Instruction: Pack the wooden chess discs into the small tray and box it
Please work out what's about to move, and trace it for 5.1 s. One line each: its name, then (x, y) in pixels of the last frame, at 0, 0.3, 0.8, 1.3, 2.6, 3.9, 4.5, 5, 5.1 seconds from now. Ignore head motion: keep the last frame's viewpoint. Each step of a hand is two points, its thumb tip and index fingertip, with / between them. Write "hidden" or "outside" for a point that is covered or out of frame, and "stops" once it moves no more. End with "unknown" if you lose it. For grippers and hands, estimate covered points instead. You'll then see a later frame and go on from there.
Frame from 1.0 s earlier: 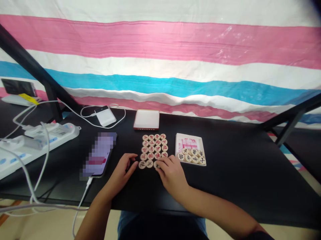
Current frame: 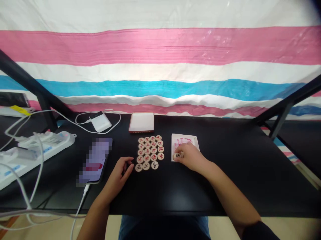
wooden chess disc with black character: (178, 156) (170, 156) (162, 164) stops
wooden chess disc with black character: hidden hidden hidden hidden (161, 162) (139, 175) stops
wooden chess disc with black character: hidden hidden hidden hidden hidden hidden (182, 147) (173, 157) (173, 158)
right hand: (176, 158)/(175, 155) (171, 158)/(170, 153) (165, 167)/(161, 164) (164, 163)/(163, 164) (163, 163)/(160, 160) (167, 155)/(165, 153) (180, 149)/(181, 145) (173, 157)/(171, 153) (173, 159)/(171, 154)

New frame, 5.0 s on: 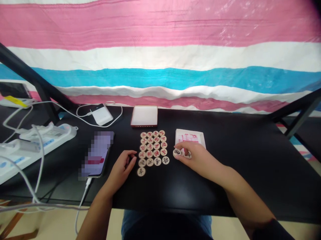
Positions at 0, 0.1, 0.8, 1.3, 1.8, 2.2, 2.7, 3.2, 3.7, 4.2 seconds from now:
wooden chess disc with black character: (177, 153) (176, 155) (148, 172) stops
wooden chess disc with black character: hidden hidden hidden (189, 155) (166, 167) (155, 172) stops
wooden chess disc with black character: hidden hidden hidden hidden hidden hidden hidden (202, 153) (201, 157) (165, 171)
left hand: (135, 158)/(136, 153) (135, 158)/(136, 153) (136, 159)/(136, 154) (142, 171)/(139, 154) (139, 165)/(138, 155) (139, 166)/(139, 156) (138, 162)/(138, 155) (138, 162)/(137, 154) (138, 162)/(138, 155) (141, 171)/(140, 157)
right hand: (178, 154)/(175, 150) (177, 156)/(175, 151) (150, 176)/(147, 174) (182, 155)/(180, 152) (169, 169)/(168, 164) (159, 174)/(155, 170) (189, 155)/(188, 152) (196, 154)/(197, 150) (194, 160)/(192, 155) (168, 177)/(162, 171)

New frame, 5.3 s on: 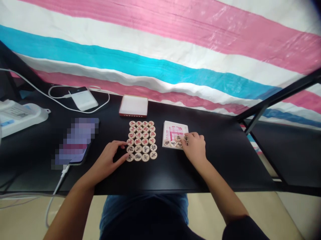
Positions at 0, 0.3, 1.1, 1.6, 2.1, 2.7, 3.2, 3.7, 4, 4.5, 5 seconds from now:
wooden chess disc with black character: (186, 139) (183, 140) (128, 166) stops
wooden chess disc with black character: hidden hidden hidden (179, 139) (135, 168) (136, 165) stops
wooden chess disc with black character: hidden hidden hidden hidden (172, 143) (173, 143) (168, 145) (144, 166) stops
left hand: (128, 155)/(128, 145) (128, 154)/(128, 145) (125, 150)/(126, 145) (123, 148)/(124, 142) stops
right hand: (184, 139)/(183, 136) (175, 142)/(176, 138) (151, 161)/(144, 156) (176, 138)/(176, 136) (139, 172)/(131, 171) (174, 143)/(175, 142) (168, 147)/(170, 146) (150, 166)/(145, 165) (152, 163)/(147, 162) (167, 146)/(167, 144) (167, 146)/(168, 145)

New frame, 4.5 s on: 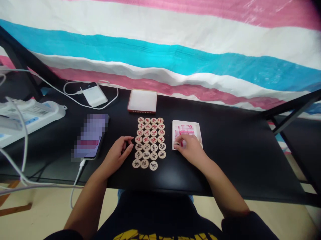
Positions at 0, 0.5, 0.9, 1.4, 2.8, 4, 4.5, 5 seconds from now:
wooden chess disc with black character: (177, 145) (177, 145) (164, 163) (167, 160) hidden (162, 162) stops
wooden chess disc with black character: (190, 146) (190, 146) (190, 146) (190, 146) (190, 146) (174, 151) (134, 175) (135, 174)
left hand: (132, 145)/(133, 140) (132, 146)/(133, 140) (133, 146)/(134, 140) (132, 146)/(133, 140) (145, 161)/(135, 141) (129, 150)/(129, 139) stops
right hand: (176, 145)/(176, 143) (176, 146)/(178, 145) (164, 165)/(164, 162) (170, 162)/(168, 160) (151, 168)/(155, 149) (173, 155)/(173, 150) (145, 173)/(138, 170) (194, 140)/(194, 137)

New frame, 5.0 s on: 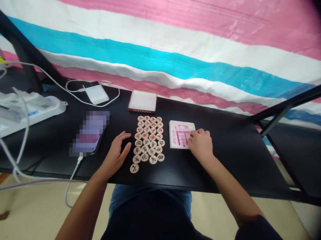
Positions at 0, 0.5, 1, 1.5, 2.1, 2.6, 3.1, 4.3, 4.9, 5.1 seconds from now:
wooden chess disc with black character: (192, 136) (192, 137) (141, 168) stops
wooden chess disc with black character: (194, 144) (194, 144) (194, 144) (197, 144) (155, 173) (150, 168) stops
left hand: (129, 144)/(130, 136) (129, 145)/(130, 137) (129, 145)/(130, 137) (130, 145)/(130, 136) (129, 145)/(130, 137) (130, 145)/(131, 136) (130, 145)/(131, 136) (138, 171)/(146, 155) (133, 159)/(132, 140) (135, 160)/(133, 140)
right hand: (190, 138)/(190, 136) (191, 137)/(189, 133) (142, 176)/(134, 173) (197, 145)/(195, 140) (159, 176)/(152, 170) (174, 155)/(167, 152) (197, 144)/(194, 143) (148, 171)/(144, 154) (147, 172)/(144, 154) (150, 171)/(148, 153)

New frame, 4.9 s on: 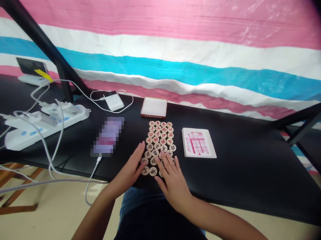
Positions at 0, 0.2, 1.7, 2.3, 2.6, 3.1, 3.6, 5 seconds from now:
left hand: (146, 162)/(145, 144) (147, 163)/(145, 144) (153, 176)/(156, 153) (154, 177)/(157, 154) (154, 175)/(156, 153) (154, 176)/(156, 154) (153, 176)/(155, 153) (146, 173)/(150, 165)
right hand: (159, 176)/(156, 158) (162, 176)/(160, 157) (162, 163)/(168, 147) (159, 164)/(157, 148) (157, 165)/(155, 149) (160, 165)/(158, 150) (169, 162)/(167, 149) (167, 176)/(160, 164)

